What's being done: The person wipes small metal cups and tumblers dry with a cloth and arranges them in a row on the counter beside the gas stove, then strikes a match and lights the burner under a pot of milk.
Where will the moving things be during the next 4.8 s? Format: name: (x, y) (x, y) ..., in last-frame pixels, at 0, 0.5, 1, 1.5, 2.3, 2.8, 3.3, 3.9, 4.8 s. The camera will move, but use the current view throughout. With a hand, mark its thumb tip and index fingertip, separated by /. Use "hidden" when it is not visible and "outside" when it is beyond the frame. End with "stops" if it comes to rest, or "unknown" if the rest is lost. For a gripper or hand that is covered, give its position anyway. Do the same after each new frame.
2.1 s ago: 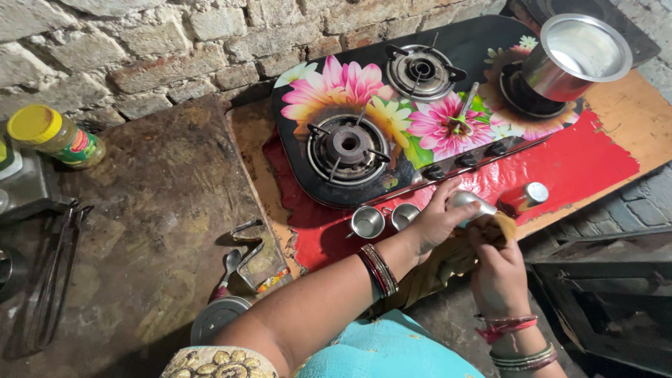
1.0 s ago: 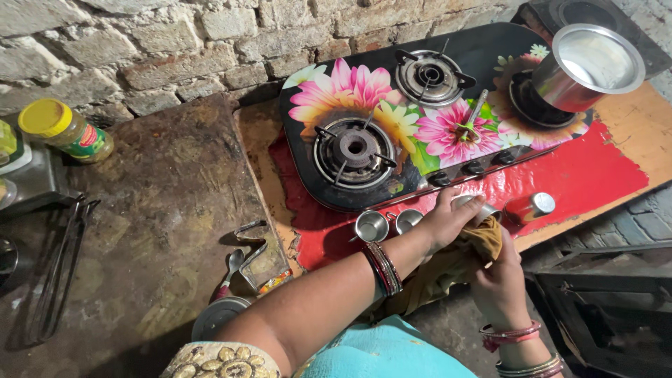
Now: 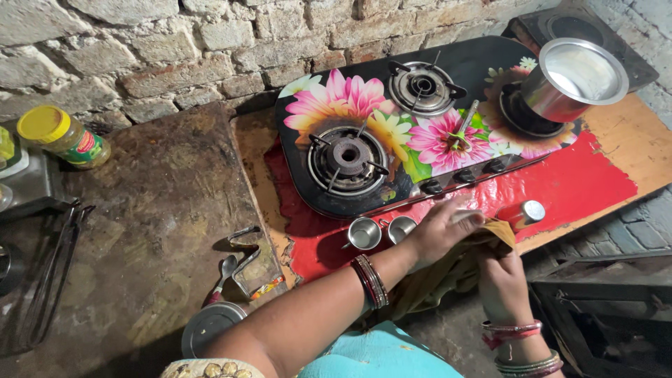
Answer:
small steel cup with handle: (466, 219) (452, 223) (461, 228) (461, 221) (444, 236) (461, 237) (440, 209) (434, 209) (434, 209)
small steel bowl: hidden hidden hidden hidden (461, 237) (461, 237) (475, 227) (489, 218) (502, 229)
mustard-brown cloth: (470, 250) (478, 248) (471, 247) (457, 269) (423, 296) (408, 276) (416, 275) stops
left hand: (477, 221)/(470, 196) (448, 203)/(455, 217) (458, 214)/(447, 217) (464, 238)/(449, 218) (443, 257)/(436, 236) (435, 290)/(434, 250) (429, 299)/(429, 274) (455, 270)/(455, 255) (500, 236)/(486, 225)
right hand: (478, 248)/(475, 227) (504, 237)/(508, 220) (460, 254)/(478, 206) (456, 249)/(450, 239) (434, 263)/(441, 246) (456, 255)/(459, 248) (438, 227)/(440, 219) (463, 231)/(458, 208) (471, 243)/(492, 210)

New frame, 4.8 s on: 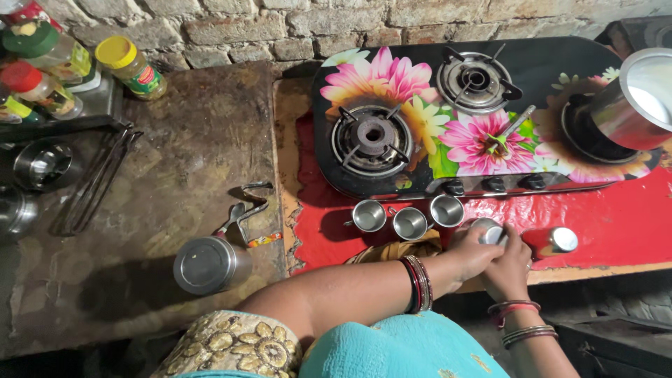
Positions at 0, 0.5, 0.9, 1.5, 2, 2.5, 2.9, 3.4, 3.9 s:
small steel bowl: (485, 234) (483, 251) (438, 257) (377, 233) (355, 210) (373, 212) (386, 214) (392, 224) (392, 221)
mustard-brown cloth: (397, 252) (397, 252) (397, 252) (397, 252) (398, 270) (393, 243) (387, 264) (382, 273) (385, 271)
left hand: (502, 251)/(495, 238) (481, 248)/(460, 224) (450, 262)/(447, 257) (410, 201)/(442, 228) (401, 204)/(401, 206) (429, 216)/(425, 223) (441, 225)/(434, 217) (453, 235)/(445, 228) (447, 235)/(450, 219)
right hand: (476, 253)/(510, 225) (542, 253)/(500, 243) (512, 265)/(470, 257) (482, 253)/(469, 246) (439, 263)/(439, 266) (396, 262)/(398, 246) (423, 253)/(424, 242) (408, 261)/(445, 230) (419, 259)/(447, 232)

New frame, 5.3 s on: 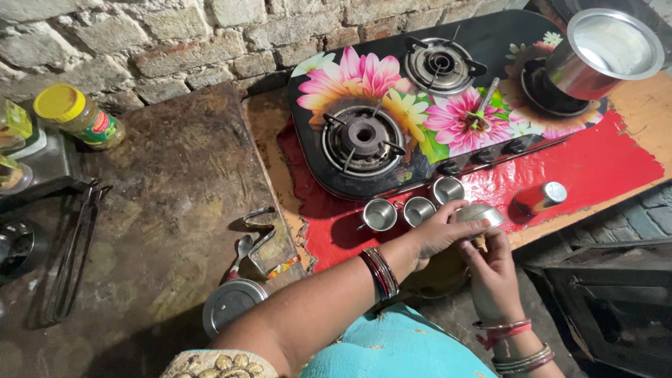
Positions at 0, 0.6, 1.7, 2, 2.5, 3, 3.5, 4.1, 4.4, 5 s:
small steel bowl: (478, 220) (473, 222) (472, 231) (474, 231) (465, 232) (458, 221) (472, 212) hidden hidden hidden
mustard-brown cloth: (446, 267) (449, 263) (457, 265) (447, 281) (457, 292) (499, 240) (493, 234) (455, 289) (483, 266) (481, 245)
left hand: (485, 221)/(471, 204) (476, 222)/(468, 209) (472, 212)/(478, 222) (470, 205)/(476, 217) (448, 200)/(448, 210) (428, 199)/(439, 214) (462, 201)/(466, 214) (517, 213)/(487, 216) (508, 217)/(488, 231) (485, 220)/(480, 220)
right hand: (460, 248)/(468, 230) (451, 250)/(463, 234) (434, 277)/(460, 232) (455, 263)/(468, 223) (492, 253)/(482, 252) (492, 250)/(495, 240) (487, 240)/(503, 222) (506, 222)/(496, 203) (524, 212)/(503, 203) (508, 223)/(498, 212)

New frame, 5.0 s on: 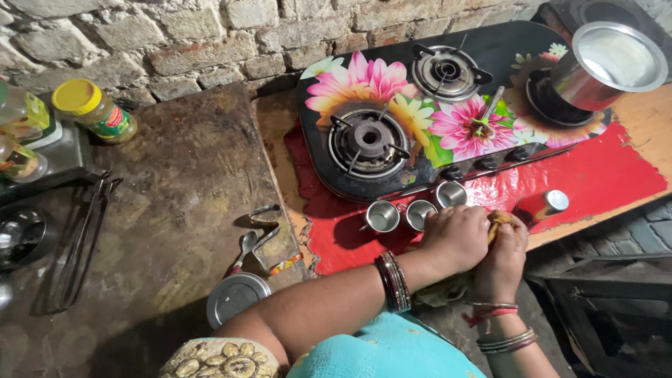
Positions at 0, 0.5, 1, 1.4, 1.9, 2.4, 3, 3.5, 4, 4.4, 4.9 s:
small steel bowl: hidden (481, 240) (480, 238) (480, 237) (484, 225) (488, 223) (505, 233) (491, 221) (481, 212) (477, 212) (478, 207)
mustard-brown cloth: (481, 247) (469, 275) (475, 265) (470, 272) (481, 255) (485, 251) (492, 263) (485, 256) (485, 242) (492, 230) (491, 240)
left hand: (486, 223)/(480, 223) (472, 225)/(470, 225) (497, 225)/(485, 233) (469, 218)/(470, 223) (484, 213)/(480, 225) (478, 222)/(477, 216) (501, 224)/(503, 218) (490, 211)/(487, 214) (465, 194)/(473, 199) (467, 197)/(489, 212) (466, 181)/(492, 205)
right hand: (508, 227)/(499, 215) (505, 236)/(494, 227) (517, 226)/(497, 213) (515, 232)/(497, 220) (527, 218)/(505, 205) (523, 227)/(505, 215) (538, 225)/(515, 212) (533, 221)/(509, 212) (523, 224)/(507, 210) (523, 223)/(520, 214) (540, 224)/(535, 218)

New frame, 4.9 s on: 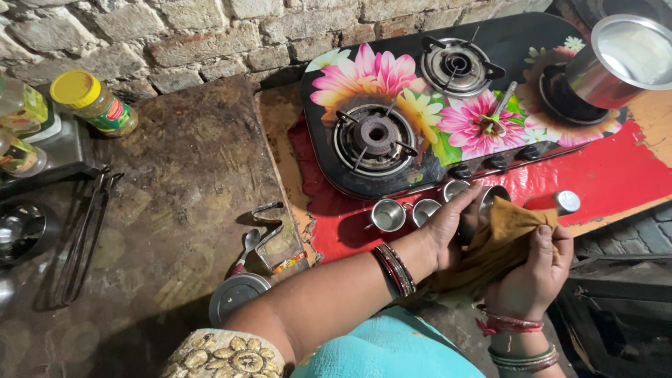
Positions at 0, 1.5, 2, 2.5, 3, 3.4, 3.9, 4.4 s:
small steel bowl: (486, 208) (481, 216) (481, 217) (481, 222) (481, 219) (476, 219) (473, 209) (492, 207)
mustard-brown cloth: (499, 244) (432, 274) (435, 279) (440, 273) (443, 269) (474, 267) (476, 234) (490, 230)
left hand: (475, 181)/(501, 206) (477, 192)/(484, 212) (484, 209)/(478, 202) (480, 199)/(484, 215) (482, 195)/(488, 218) (459, 184)/(466, 200) (461, 183)/(459, 201) (480, 186)/(480, 207)
right hand: (552, 229)/(547, 222) (451, 257)/(454, 226) (452, 246)/(459, 222) (452, 251)/(473, 212) (456, 252)/(472, 216) (498, 231)/(505, 212) (477, 229)/(491, 211) (490, 223)/(504, 203)

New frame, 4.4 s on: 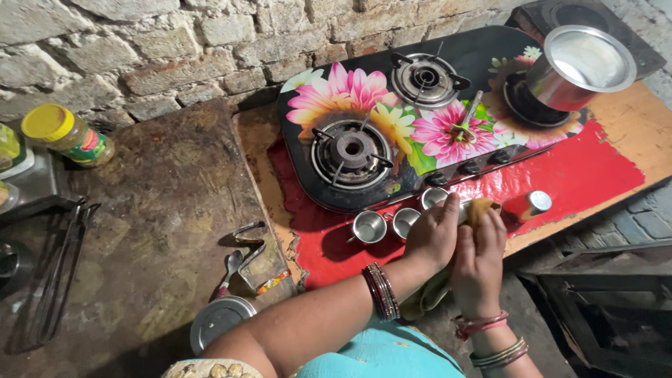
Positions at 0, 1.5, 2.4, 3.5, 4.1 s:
small steel bowl: (463, 214) (480, 262) (471, 242) (474, 249) (474, 249)
mustard-brown cloth: (466, 236) (404, 252) (396, 232) stops
left hand: (452, 195)/(456, 215) (476, 252)/(482, 242) (466, 276)/(483, 247) (546, 218)/(577, 176) (546, 192)/(575, 146)
right hand: (465, 230)/(476, 209) (460, 263)/(478, 236) (462, 270)/(481, 241) (532, 218)/(569, 182) (548, 188)/(583, 153)

